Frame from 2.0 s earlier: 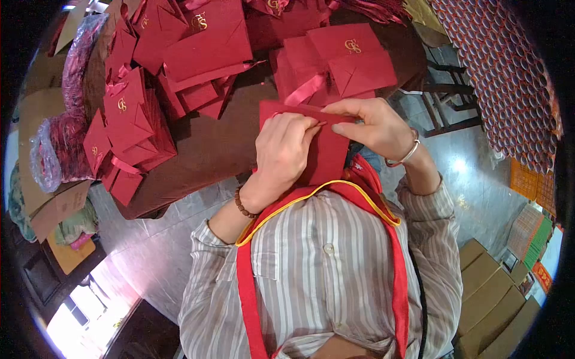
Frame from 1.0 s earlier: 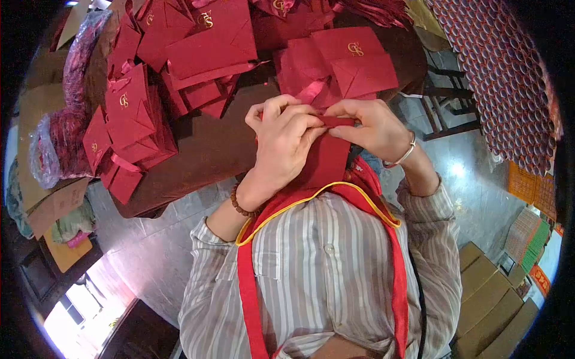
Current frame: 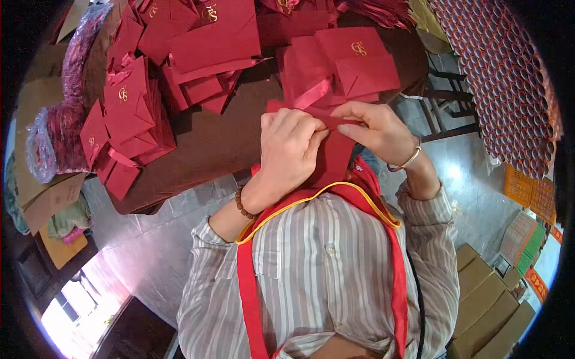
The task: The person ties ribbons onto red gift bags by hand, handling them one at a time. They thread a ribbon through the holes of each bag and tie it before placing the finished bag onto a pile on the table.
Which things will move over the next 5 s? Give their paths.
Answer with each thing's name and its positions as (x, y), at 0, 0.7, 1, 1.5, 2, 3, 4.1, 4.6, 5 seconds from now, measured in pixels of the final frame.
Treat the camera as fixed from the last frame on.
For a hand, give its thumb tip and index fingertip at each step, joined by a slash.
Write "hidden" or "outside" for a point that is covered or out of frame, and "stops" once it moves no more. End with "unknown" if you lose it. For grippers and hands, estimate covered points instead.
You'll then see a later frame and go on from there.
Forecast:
red gift bag with gold logo: (323, 151) (340, 154) (328, 152) (303, 156) (295, 154) (366, 147) (373, 146) (384, 140) (379, 140)
pink satin ribbon: hidden hidden hidden (294, 159) (287, 155) (370, 102) (398, 154) (401, 153) (403, 152)
left hand: (321, 134)/(319, 131) (323, 137)/(324, 135) (320, 136)/(326, 127) (306, 120)/(301, 121) (316, 115)/(312, 115) (343, 113)/(352, 91) (360, 92)/(357, 78) (383, 26)/(387, 24) outside
right hand: (344, 127)/(335, 114) (344, 129)/(336, 114) (343, 130)/(333, 112) (330, 137)/(320, 121) (325, 134)/(314, 117) (410, 103)/(414, 105) (376, 122)/(377, 122) (394, 118)/(390, 122) (388, 116)/(382, 117)

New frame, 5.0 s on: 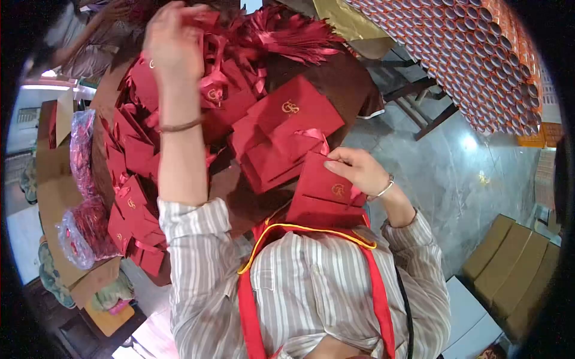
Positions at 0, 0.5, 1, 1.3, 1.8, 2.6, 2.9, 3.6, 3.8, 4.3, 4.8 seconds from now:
red gift bag with gold logo: (329, 190) (317, 198) (299, 201) (292, 203) (291, 205) (290, 209) (293, 211) (293, 211) (297, 216) (290, 212) (291, 211)
pink satin ribbon: (356, 191) (344, 196) (327, 199) (323, 199) (324, 199) (316, 204) (319, 206) stops
pink satin ribbon: (216, 56) (142, 133) (174, 186) (233, 205) (225, 188) (235, 193) (234, 194) (234, 194) (234, 195) (228, 190) (230, 196)
left hand: (175, 13)/(186, 6) (97, 142)/(103, 125) (120, 210)/(118, 199) (213, 193)/(220, 191) (264, 188)/(265, 185) (272, 192)/(268, 191) (274, 195)/(271, 194) (273, 202)/(273, 198) (277, 207)/(274, 205) (270, 195)/(269, 187) (267, 203)/(265, 195)
right hand: (329, 166)/(328, 166) (313, 176)/(316, 175) (293, 179)/(296, 178) (289, 182)/(291, 177) (290, 189)/(293, 180) (283, 191)/(280, 181) (290, 189)/(286, 182) (291, 194)/(285, 183) (288, 197)/(281, 186) (290, 192)/(292, 186) (291, 194)/(290, 185)

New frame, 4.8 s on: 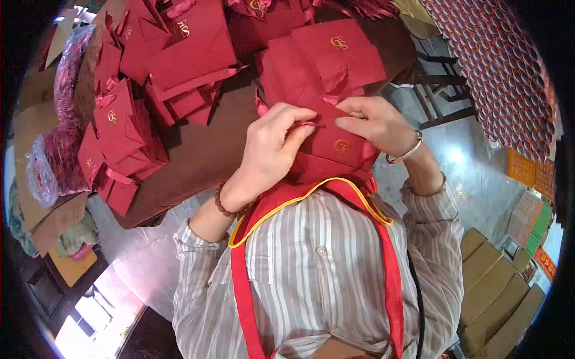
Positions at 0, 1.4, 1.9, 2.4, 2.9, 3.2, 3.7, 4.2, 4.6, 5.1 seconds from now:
pink satin ribbon: (368, 150) (365, 157) (362, 157) (360, 160) (373, 152) (369, 155) stops
left hand: (308, 127)/(309, 116) (311, 127)/(314, 125) (308, 126)/(308, 122) (314, 132)/(315, 130) (315, 126)/(316, 120) (316, 134)/(319, 131) (317, 135)/(316, 132) (316, 134)/(321, 130) (319, 137)/(323, 132) (309, 128)/(312, 118)
right hand: (339, 124)/(333, 115) (332, 129)/(326, 117) (330, 130)/(326, 120) (338, 130)/(331, 112) (344, 126)/(334, 118) (343, 122)/(333, 110) (340, 125)/(329, 116) (341, 126)/(330, 120) (339, 132)/(331, 122) (338, 121)/(339, 126)

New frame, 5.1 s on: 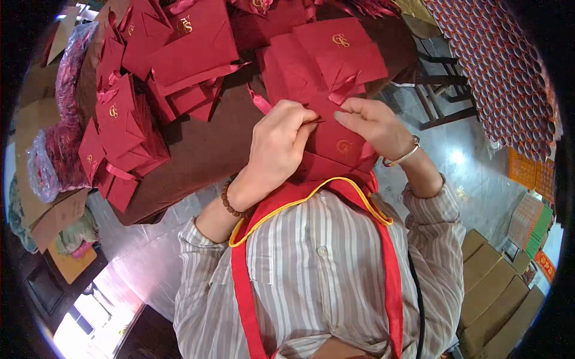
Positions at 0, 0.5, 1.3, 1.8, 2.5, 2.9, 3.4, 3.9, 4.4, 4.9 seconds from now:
pink satin ribbon: (367, 151) (371, 146) (369, 151) (374, 149) (369, 152) (368, 154) (366, 156) (373, 143) (371, 138) (366, 145)
left hand: (310, 123)/(313, 113) (323, 123)/(320, 117) (320, 129)/(320, 128) (319, 113)/(315, 107) (323, 122)/(320, 119) (321, 127)/(320, 124) (321, 131)/(323, 126) (299, 124)/(299, 117) (320, 116)/(318, 111) (315, 122)/(315, 122)
right hand: (339, 117)/(340, 122) (346, 116)/(338, 116) (347, 119)/(337, 109) (345, 120)/(343, 117) (339, 121)/(334, 114) (339, 123)/(331, 112) (343, 125)/(336, 112) (355, 113)/(340, 108) (354, 107)/(337, 106) (342, 117)/(332, 109)

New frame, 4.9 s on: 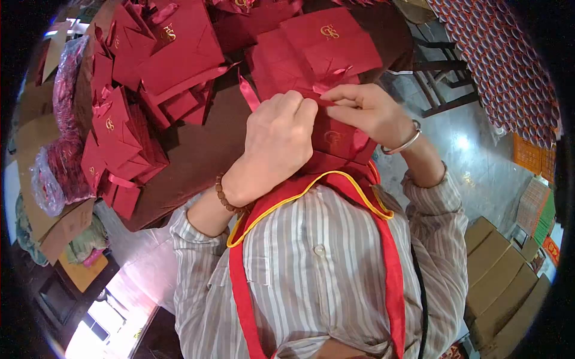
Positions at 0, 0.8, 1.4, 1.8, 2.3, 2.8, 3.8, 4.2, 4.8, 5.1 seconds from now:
red gift bag with gold logo: (329, 139) (324, 138) (326, 141) (334, 147) (329, 142) (327, 140) (324, 149) (325, 151) (316, 142) (322, 141)
pink satin ribbon: (360, 140) (367, 144) (361, 146) (358, 152) (365, 149) (366, 145) (368, 146) (369, 144) (360, 122) (355, 112)
pink satin ribbon: (250, 95) (246, 97) (247, 103) (249, 105) (247, 100) (243, 95) (291, 130) (294, 134) (285, 123) (287, 122)
left hand: (304, 120)/(304, 120) (295, 108)/(295, 106) (306, 121)/(306, 119) (314, 131)/(309, 131) (311, 123)/(311, 120) (309, 121)/(308, 110) (305, 110)/(305, 110) (303, 116)/(305, 119) (287, 102)/(286, 111) (290, 102)/(286, 111)
right hand: (332, 112)/(322, 105) (335, 111)/(332, 112) (332, 111)/(325, 107) (334, 114)/(329, 107) (335, 119)/(325, 109) (340, 117)/(328, 100) (331, 120)/(322, 115) (326, 122)/(317, 117) (340, 92)/(342, 77) (363, 120)/(358, 106)

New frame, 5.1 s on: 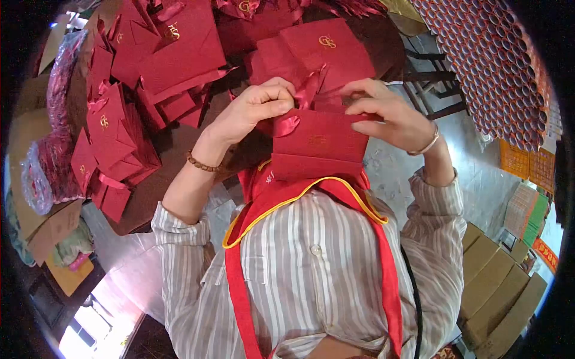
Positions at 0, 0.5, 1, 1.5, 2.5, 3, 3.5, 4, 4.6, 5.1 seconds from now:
red gift bag with gold logo: (319, 145) (316, 145) (316, 140) (311, 143) (302, 139) (301, 137) (303, 134) (321, 140) (325, 142) (328, 144)
pink satin ribbon: (351, 119) (343, 104) (345, 103) (342, 106) (331, 103) (333, 102) (334, 99) (332, 101) (333, 103) (334, 105)
pink satin ribbon: (286, 126) (278, 125) (258, 128) (249, 102) (210, 94) (249, 126) (275, 106) (265, 112) stops
left hand: (290, 107)/(285, 115) (281, 107)/(287, 109) (229, 154)/(237, 130) (188, 109)/(190, 79) (156, 79)/(168, 66) (231, 85)/(244, 77) (264, 112)/(270, 108) (312, 129)/(310, 123) (318, 123)/(315, 120) (319, 128)/(317, 126)
right hand: (358, 126)/(353, 113) (345, 125)/(345, 121) (348, 121)/(345, 118) (345, 126)/(340, 120) (337, 123)/(332, 116) (334, 122)/(332, 115) (333, 117)/(333, 113) (333, 119)/(329, 109) (335, 125)/(328, 113) (336, 128)/(331, 115)

